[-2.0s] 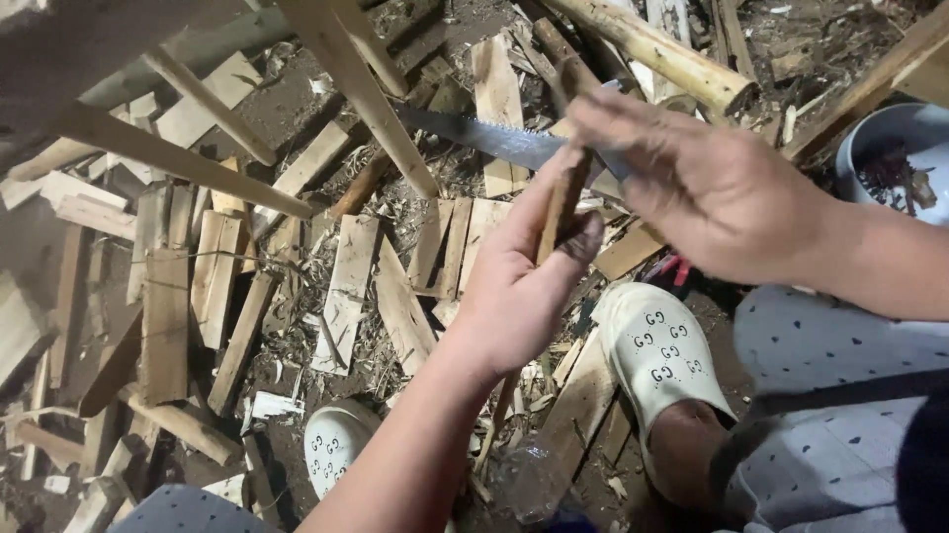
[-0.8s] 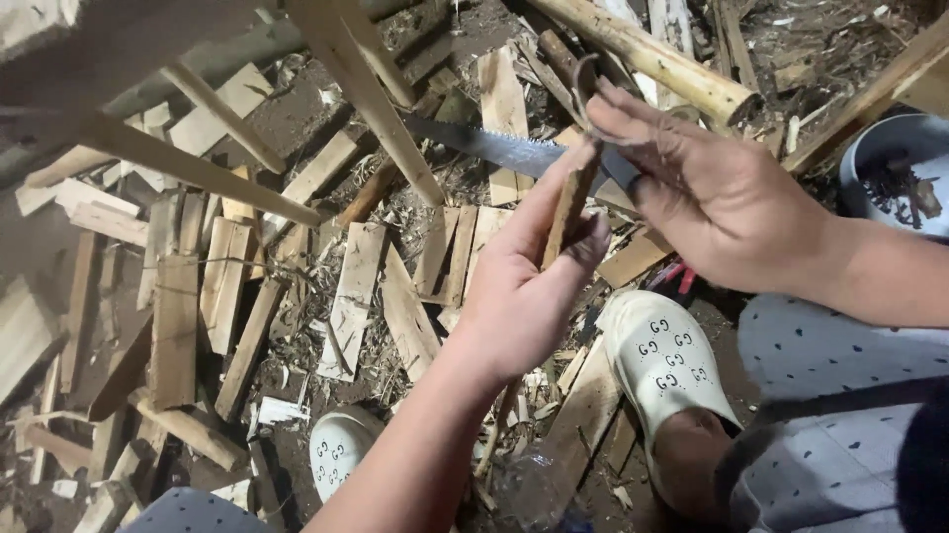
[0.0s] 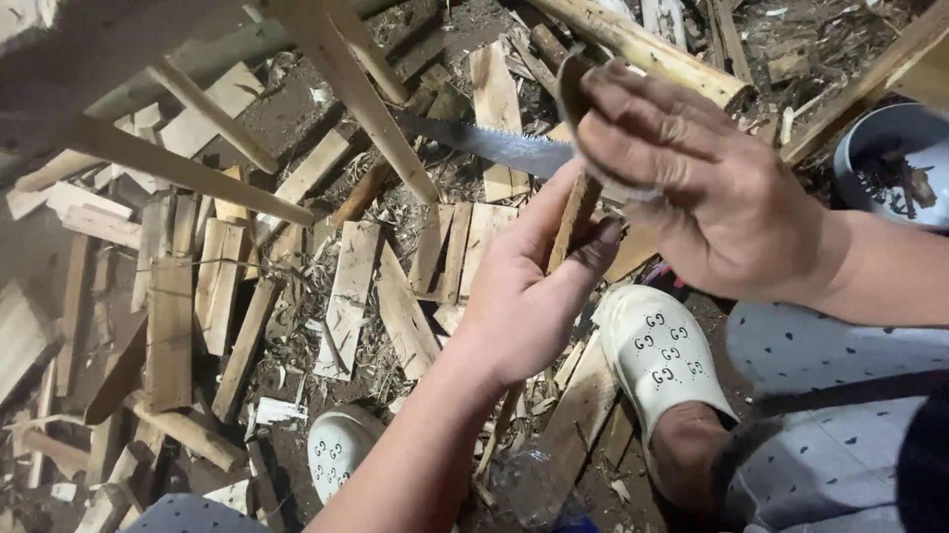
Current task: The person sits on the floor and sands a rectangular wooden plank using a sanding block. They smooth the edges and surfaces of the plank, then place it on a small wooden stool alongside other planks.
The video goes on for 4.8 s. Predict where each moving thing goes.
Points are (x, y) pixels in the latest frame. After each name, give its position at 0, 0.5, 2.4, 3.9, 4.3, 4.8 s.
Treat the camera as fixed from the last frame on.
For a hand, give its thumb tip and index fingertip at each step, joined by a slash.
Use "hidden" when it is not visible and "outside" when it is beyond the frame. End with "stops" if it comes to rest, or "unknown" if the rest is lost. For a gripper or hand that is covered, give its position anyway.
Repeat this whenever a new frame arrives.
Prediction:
rectangular wooden plank: (564, 240) (551, 243) (488, 311) (387, 19) outside outside
reddish-brown sandpaper piece: (581, 118) (560, 130) (749, 77) (552, 315) stops
left hand: (614, 240)/(603, 145) (597, 245)/(588, 154) (359, 190)/(399, 161) (75, 177)/(147, 194) (111, 155)/(178, 182) outside
right hand: (604, 184)/(577, 144) (602, 199)/(562, 147) (793, 40)/outside outside outside outside

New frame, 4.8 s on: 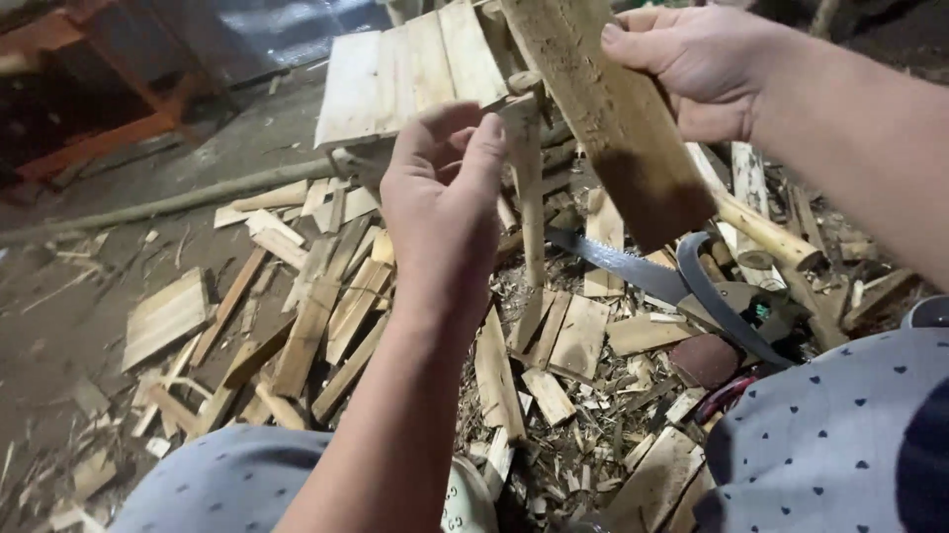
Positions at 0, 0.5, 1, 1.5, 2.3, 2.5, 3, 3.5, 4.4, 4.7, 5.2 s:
rectangular wooden plank: (608, 104) (617, 141) (688, 146) (664, 211) (661, 234) (633, 206) (638, 234) (656, 250) (636, 248) (619, 236) (622, 240)
reddish-brown sandpaper piece: (703, 360) (703, 360) (703, 360) (728, 292) (678, 177) (610, 206) (608, 130) (640, 117) (620, 128) (621, 132) (618, 136)
left hand: (496, 129)/(488, 110) (641, 194)/(627, 179) (643, 257)/(654, 239) (647, 277)/(651, 266) (652, 286)/(668, 250) (640, 272)/(653, 264) (613, 304)/(629, 259) (629, 320)/(649, 281) (607, 305)/(619, 267) (590, 300)/(609, 263) (580, 304)/(604, 269)
right hand: (599, 42)/(582, 52) (639, 114)/(613, 108) (832, 312)/(832, 300) (740, 403)/(761, 370) (690, 212)/(660, 181) (672, 294)/(608, 261) (678, 208)/(645, 202) (706, 177)/(685, 174) (676, 195)/(662, 187) (668, 181)/(657, 175) (671, 203)/(665, 204)

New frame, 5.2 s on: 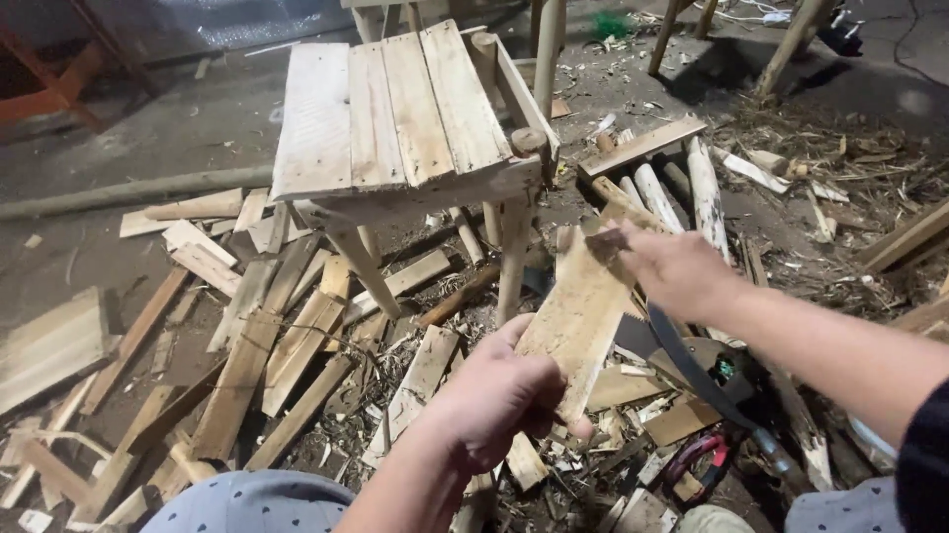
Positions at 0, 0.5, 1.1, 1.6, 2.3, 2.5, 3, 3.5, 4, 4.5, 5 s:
rectangular wooden plank: (589, 311) (598, 305) (565, 249) (581, 280) (555, 236) (590, 280) (590, 282) (574, 278) (580, 233) (591, 227) (602, 269)
reddish-brown sandpaper piece: (612, 247) (622, 225) (534, 282) (620, 203) (522, 281) (626, 181) (634, 199) (594, 231) (544, 276) (552, 270) (598, 217)
left hand: (547, 386)/(568, 338) (560, 379)/(581, 322) (535, 339)/(546, 307) (553, 359)/(566, 311) (543, 321)/(554, 306) (558, 365)/(579, 310) (555, 362)/(577, 316) (547, 348)/(561, 306) (547, 337)/(558, 282) (553, 345)/(536, 288) (573, 354)/(583, 302)
right hand: (631, 261)/(624, 260) (642, 241)/(626, 226) (549, 310)/(526, 317) (643, 227)/(643, 239) (557, 304)/(523, 287) (661, 202)/(656, 214) (660, 220)/(658, 220) (619, 242)/(594, 252) (572, 292)/(553, 283) (592, 294)/(556, 275) (618, 241)/(623, 265)

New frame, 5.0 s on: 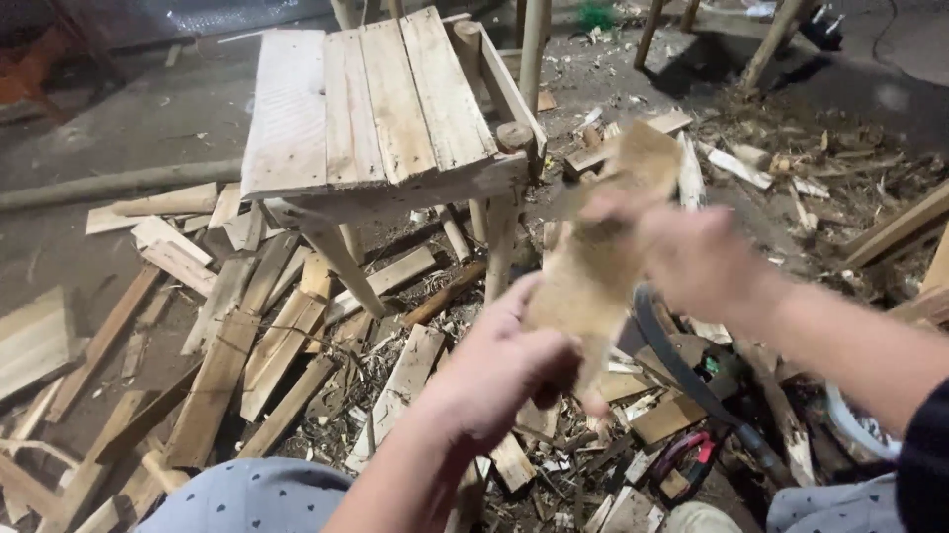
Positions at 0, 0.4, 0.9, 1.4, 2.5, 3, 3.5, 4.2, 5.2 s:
rectangular wooden plank: (601, 259) (589, 219) (617, 266) (616, 264) (647, 272) (626, 249) (641, 200) (664, 246) (674, 245)
reddish-brown sandpaper piece: (596, 204) (562, 237) (612, 180) (655, 164) (701, 157) (642, 201) (599, 258) (753, 130) (763, 128)
left hand: (569, 348)/(579, 292) (559, 339)/(567, 275) (585, 349)/(593, 279) (590, 348)/(599, 274) (595, 352)/(613, 297) (581, 334)/(581, 260) (582, 327)/(595, 251) (607, 353)/(627, 275) (614, 358)/(637, 284)
right hand: (617, 230)/(620, 255) (588, 264)/(566, 259) (645, 203)/(633, 211) (673, 190)/(666, 192) (729, 173)/(703, 164) (684, 237)/(650, 229) (646, 312)/(605, 286) (778, 165)/(745, 138) (793, 143)/(779, 115)

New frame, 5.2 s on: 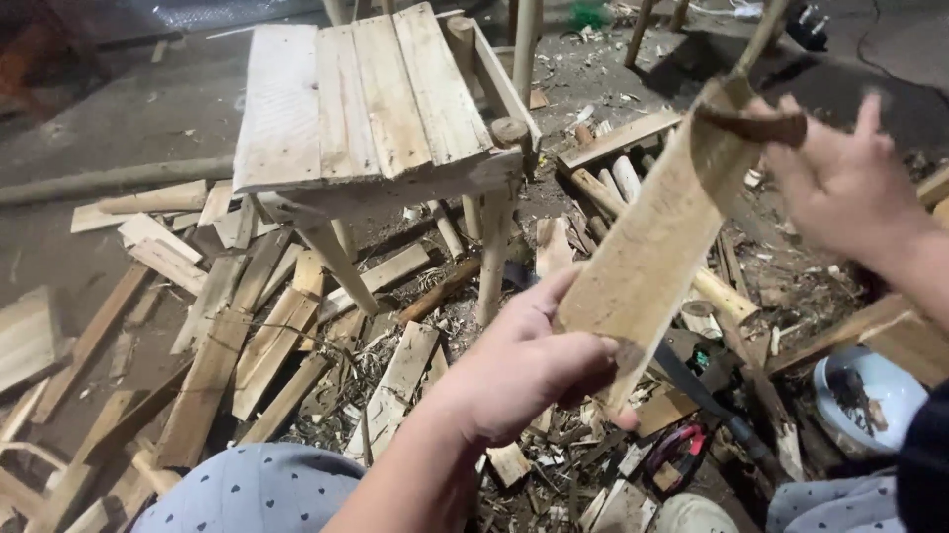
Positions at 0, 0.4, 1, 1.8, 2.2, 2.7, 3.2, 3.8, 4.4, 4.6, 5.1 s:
rectangular wooden plank: (660, 241) (655, 241) (668, 207) (689, 250) (636, 229) (650, 258) (638, 255) (638, 242) (632, 237) (625, 239) (625, 222)
reddish-brown sandpaper piece: (741, 127) (685, 129) (806, 66) (747, 103) (824, 68) (696, 142) (671, 157) (605, 212) (685, 142) (640, 193) (609, 241)
left hand: (605, 354)/(626, 282) (604, 351)/(610, 274) (610, 352)/(634, 264) (601, 284)/(604, 295) (597, 333)/(583, 224) (596, 369)/(628, 273) (597, 359)/(620, 273) (589, 349)/(607, 258) (584, 326)/(605, 266) (573, 258)/(603, 277) (559, 235)/(603, 270)
right hand: (770, 141)/(756, 115) (743, 154)/(723, 138) (826, 114)/(821, 111) (802, 93)/(760, 82) (873, 76)/(868, 129) (734, 155)/(692, 137) (689, 169)/(662, 170) (664, 223)/(626, 217) (737, 145)/(694, 148) (676, 193)/(657, 208) (659, 248)/(620, 234)

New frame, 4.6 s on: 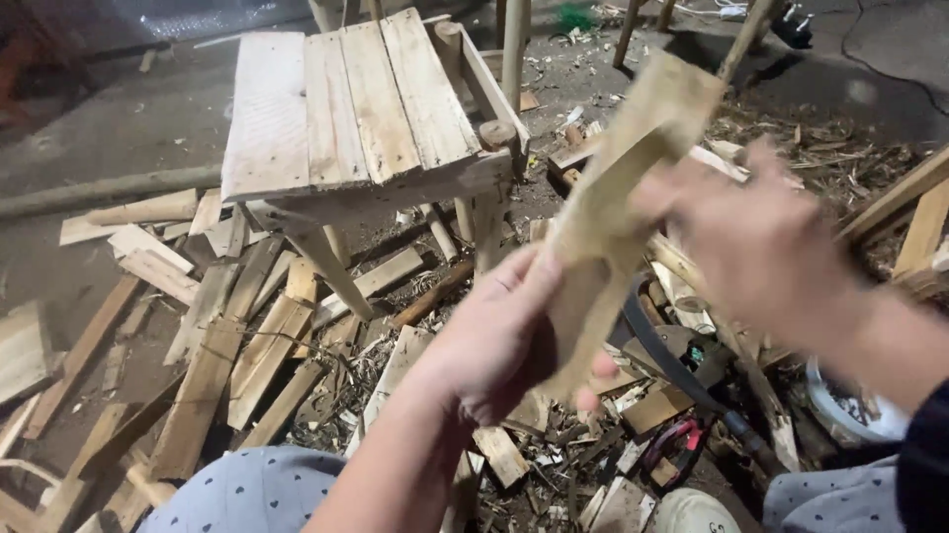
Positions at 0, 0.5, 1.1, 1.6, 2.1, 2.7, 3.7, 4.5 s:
rectangular wooden plank: (615, 230) (615, 213) (623, 175) (632, 178) (636, 176) (625, 206) (627, 187) (642, 239)
reddish-brown sandpaper piece: (630, 185) (599, 233) (577, 234) (565, 241) (575, 226) (603, 194) (583, 220) (718, 105)
left hand: (564, 249)/(595, 268) (550, 226)/(594, 261) (543, 225)/(590, 264) (566, 242)/(617, 279) (570, 251)/(593, 285) (581, 253)/(605, 239) (589, 258)/(589, 249) (621, 293)/(623, 269)
right hand: (665, 185)/(647, 200) (649, 239)/(611, 226) (622, 263)/(584, 263) (623, 264)/(585, 265) (628, 252)/(595, 249) (648, 201)/(628, 198) (634, 230)/(590, 222) (741, 134)/(755, 169)

